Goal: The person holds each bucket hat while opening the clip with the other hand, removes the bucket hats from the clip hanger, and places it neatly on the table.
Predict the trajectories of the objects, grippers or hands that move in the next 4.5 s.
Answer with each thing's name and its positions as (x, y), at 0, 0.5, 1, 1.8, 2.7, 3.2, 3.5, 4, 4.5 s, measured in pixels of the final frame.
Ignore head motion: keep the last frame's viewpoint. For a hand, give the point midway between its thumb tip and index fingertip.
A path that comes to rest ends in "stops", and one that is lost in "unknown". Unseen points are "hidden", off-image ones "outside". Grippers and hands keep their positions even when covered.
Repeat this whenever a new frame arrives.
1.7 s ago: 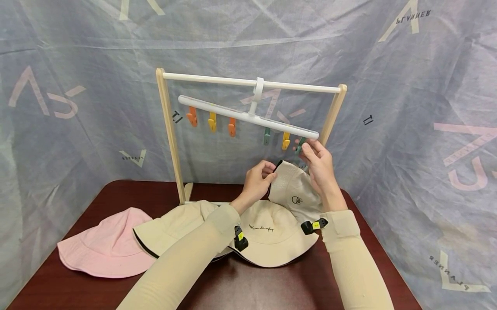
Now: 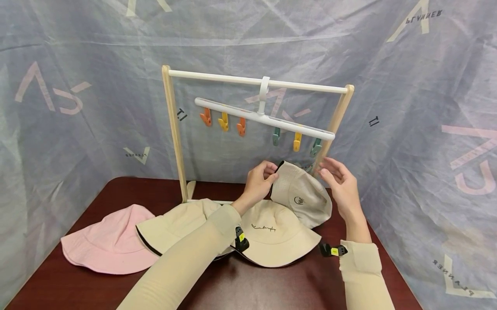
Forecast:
light beige bucket hat with smiley logo: (302, 194) (301, 194) (300, 194) (300, 194) (302, 192) (310, 188) (315, 191) (319, 195) (322, 201)
left hand: (279, 172) (278, 172) (276, 172) (275, 172) (272, 169) (271, 168) (273, 174) (277, 186) (283, 203)
right hand: (325, 164) (335, 181) (333, 197) (325, 216) (328, 210) (344, 200) (352, 196) (358, 190) (357, 187)

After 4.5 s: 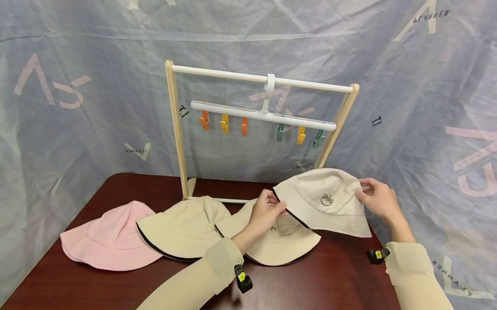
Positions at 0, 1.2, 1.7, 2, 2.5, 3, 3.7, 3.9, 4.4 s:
light beige bucket hat with smiley logo: (324, 201) (334, 219) (333, 226) stops
left hand: (284, 202) (299, 229) (303, 233) (305, 235) (303, 239) (304, 241) (299, 240) (297, 240) (290, 236)
right hand: (358, 187) (357, 199) (353, 205) (353, 208) (354, 209) (355, 210) (352, 208) (350, 206) (345, 202)

